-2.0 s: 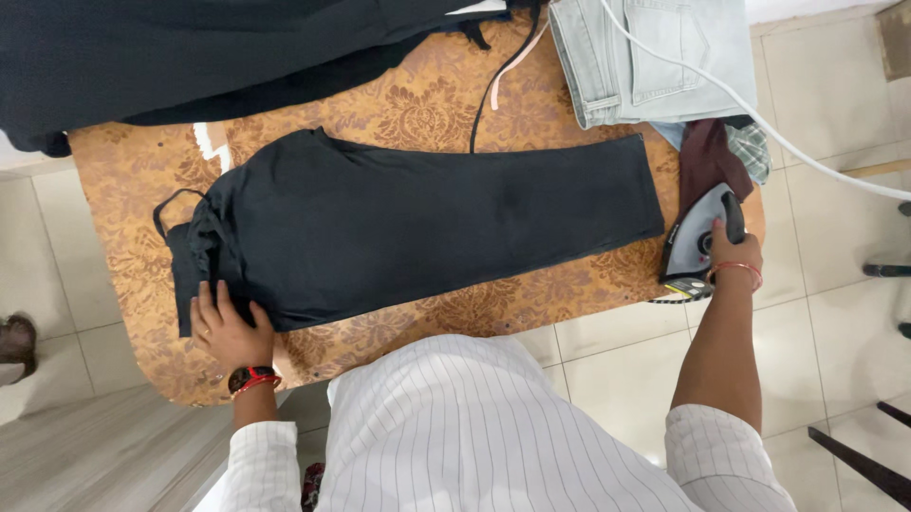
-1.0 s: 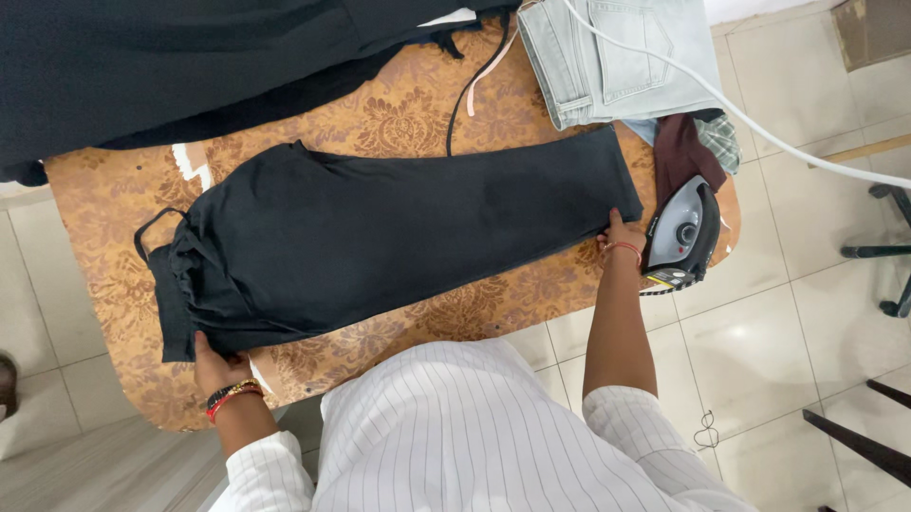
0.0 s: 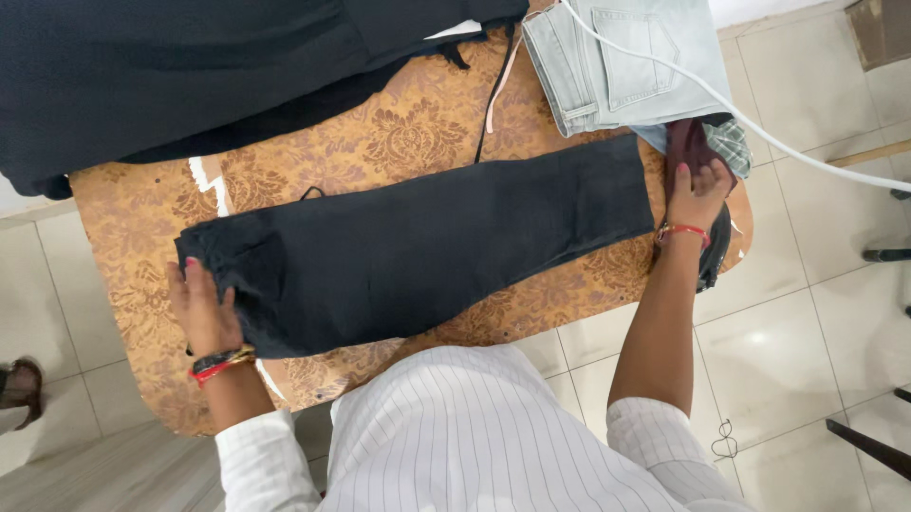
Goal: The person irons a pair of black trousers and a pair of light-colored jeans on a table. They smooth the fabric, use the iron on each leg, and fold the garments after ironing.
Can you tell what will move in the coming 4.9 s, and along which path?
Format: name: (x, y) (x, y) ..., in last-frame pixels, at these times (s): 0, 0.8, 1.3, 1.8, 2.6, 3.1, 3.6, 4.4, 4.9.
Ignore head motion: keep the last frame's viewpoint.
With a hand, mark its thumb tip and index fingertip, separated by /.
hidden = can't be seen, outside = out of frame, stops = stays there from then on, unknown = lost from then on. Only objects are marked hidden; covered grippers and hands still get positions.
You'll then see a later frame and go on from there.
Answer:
grey and black iron: (715, 245) (482, 254) (305, 279) (341, 266) (463, 240) (577, 220) (524, 243) (624, 203) (635, 274)
left hand: (190, 272)/(177, 266) (220, 290)/(151, 288) (277, 276)/(250, 253) (287, 274)/(257, 252) (372, 245)/(357, 217) (375, 247)/(357, 220) (439, 253)/(431, 216) (481, 280)/(463, 226) (453, 273)/(429, 223)
right hand: (683, 169)/(718, 161) (494, 257)/(500, 252) (299, 287)/(330, 274) (340, 268)/(369, 267) (458, 235)/(483, 230) (583, 206)/(605, 213) (531, 232)/(547, 238) (639, 183)/(643, 203) (676, 247)/(662, 261)

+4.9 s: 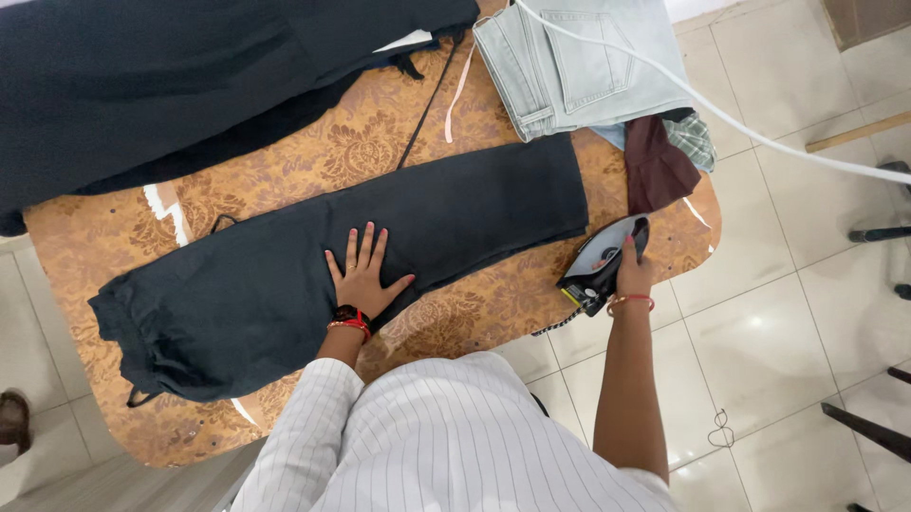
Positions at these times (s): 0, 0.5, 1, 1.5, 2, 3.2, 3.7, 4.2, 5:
black trousers: (339, 259) (339, 259) (344, 256) (291, 241) outside (161, 49) stops
light grey jeans: (584, 64) (584, 64) (584, 64) (584, 64) (584, 64) (608, 38) (605, 50) (607, 68) (514, 185)
left hand: (413, 278)/(384, 230) (236, 309)/(215, 305) (186, 346)/(207, 342) outside outside (171, 241)/(133, 243) (302, 251)/(278, 236) (301, 229)/(304, 222) (283, 272)/(318, 270)
right hand: (632, 234)/(622, 249) (603, 235)/(606, 231) (541, 200)/(536, 217) (563, 118)/(550, 127) outside (528, 60)/(564, 37) (565, 66)/(578, 64) (609, 103)/(612, 83) (569, 185)/(566, 192)

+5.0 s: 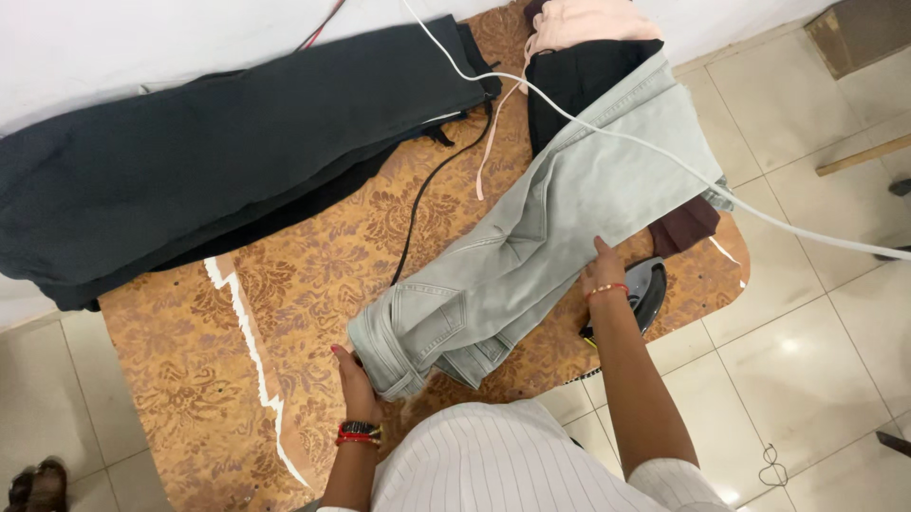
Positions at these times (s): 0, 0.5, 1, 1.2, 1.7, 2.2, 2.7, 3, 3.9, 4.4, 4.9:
grey and black iron: (639, 299) (639, 299) (639, 299) (639, 299) (639, 299) (639, 299) (624, 306) (620, 315) (339, 351) (468, 279) (623, 223)
light grey jeans: (548, 242) (510, 252) (407, 283) (380, 234) (386, 250) (372, 270) (383, 266) (382, 269) (355, 264) stops
left hand: (346, 344)/(373, 338) (301, 379)/(315, 394) (34, 403)/(60, 373) (195, 290)/(130, 287) (297, 373)/(274, 386) (246, 413)/(247, 422) (233, 348)/(231, 356) (238, 299)/(234, 307) (274, 354)/(253, 336) (272, 349)/(250, 331) (279, 347)/(256, 329)
right hand: (599, 237)/(596, 243) (651, 185)/(640, 187) (660, 78)/(671, 83) (536, 80)/(551, 44) (627, 171)/(636, 180) (693, 190)/(692, 189) (623, 267)/(664, 267) (617, 285)/(635, 302) (314, 364)/(337, 347) (454, 277)/(472, 281) (617, 208)/(634, 219)

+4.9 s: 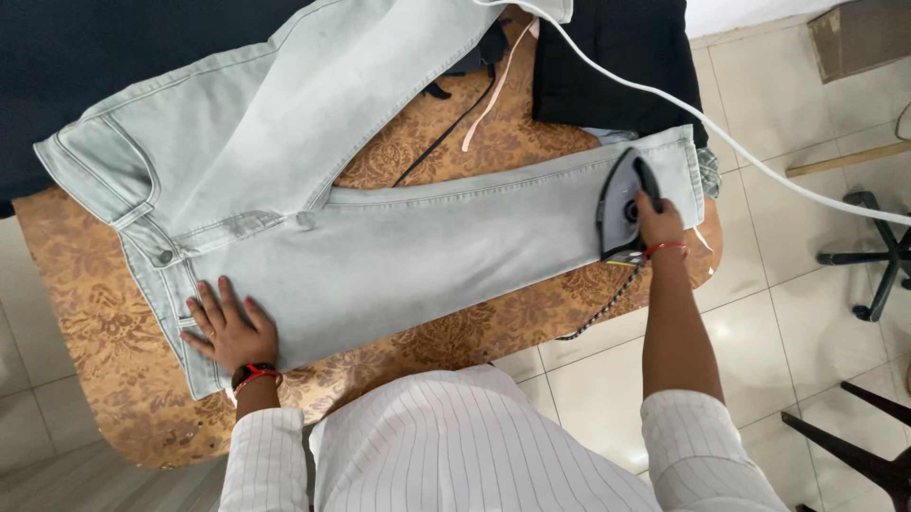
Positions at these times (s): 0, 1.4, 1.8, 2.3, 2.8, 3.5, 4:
grey and black iron: (628, 208) (603, 243) (463, 342) (478, 330) stops
light grey jeans: (335, 213) (335, 213) (335, 213) (335, 213) (347, 208) (428, 221) (453, 228)
left hand: (247, 299)/(221, 276) (243, 310)/(216, 294) (222, 344)/(182, 350) (184, 347)/(156, 351) (116, 156)/(39, 116) (175, 354)/(179, 347) (229, 348)/(201, 361)
right hand: (630, 193)/(643, 206) (593, 242)/(609, 246) (471, 369)/(480, 344) (501, 202)/(509, 193) outside/(559, 15) (727, 101)/(716, 95) (723, 164)/(715, 164)

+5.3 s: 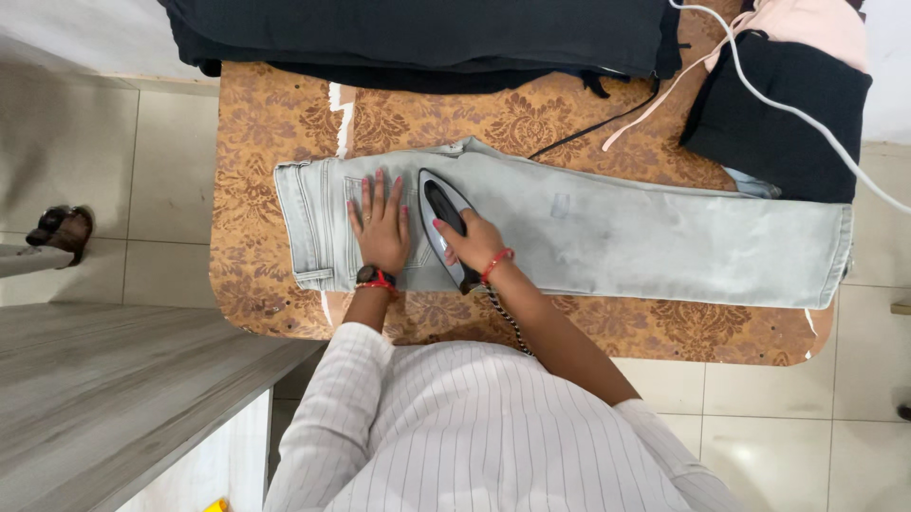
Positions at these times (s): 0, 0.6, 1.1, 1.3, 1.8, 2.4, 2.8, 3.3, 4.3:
grey and black iron: (450, 229) (693, 252) (553, 269) (663, 239) (639, 257) (694, 273) (595, 270) (779, 297) (648, 270)
left hand: (397, 211)/(392, 181) (414, 211)/(402, 180) (509, 247)/(502, 211) (511, 249)/(504, 212) (512, 251)/(506, 214) (511, 251)/(504, 214) (565, 260)/(568, 224) (564, 260)/(569, 223) (563, 252)/(564, 211)
right hand: (442, 224)/(457, 232) (716, 226)/(711, 250) (566, 260)/(582, 263) (682, 225)/(687, 241) (651, 249)/(661, 257) (708, 258)/(724, 275) (622, 259)/(628, 264) (829, 274)/(808, 288) (672, 262)/(684, 264)

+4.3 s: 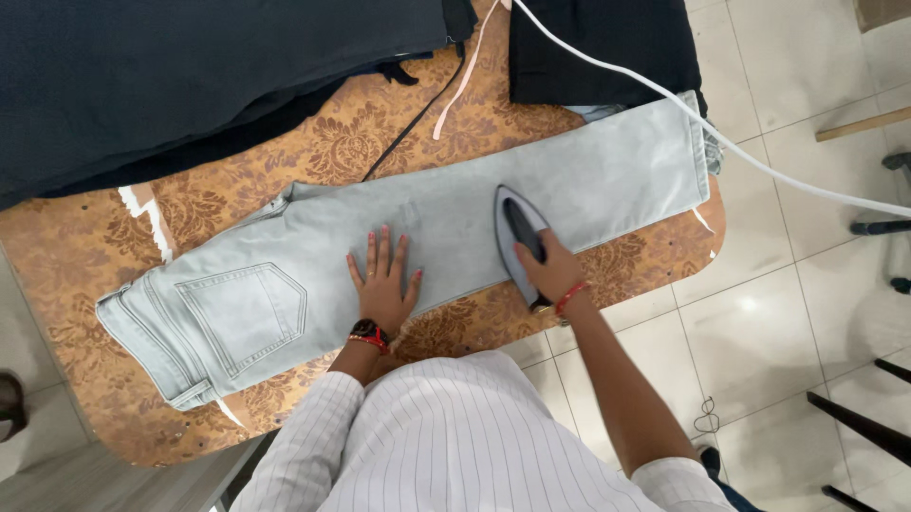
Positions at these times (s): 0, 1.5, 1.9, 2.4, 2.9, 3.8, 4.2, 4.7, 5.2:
grey and black iron: (525, 247) (513, 317) (516, 313) (516, 313) (516, 313) (516, 313) (507, 319) (395, 289) (256, 272)
light grey jeans: (419, 239) (419, 239) (419, 239) (411, 241) (381, 279) (402, 222) stops
left hand: (420, 274)/(402, 235) (232, 326)/(216, 318) (213, 375)/(185, 404) (203, 366)/(227, 360) (7, 459)/(33, 427) (243, 300)/(189, 292) (234, 302)/(184, 294) (125, 327)/(123, 302) (169, 290)/(150, 262)
right hand: (522, 245)/(540, 240) (518, 341)/(523, 315) (564, 264)/(566, 253) (659, 193)/(651, 197) (795, 199)/(776, 183) (556, 220)/(572, 213) (500, 344)/(517, 321) (350, 323)/(365, 307) (174, 284)/(217, 280)

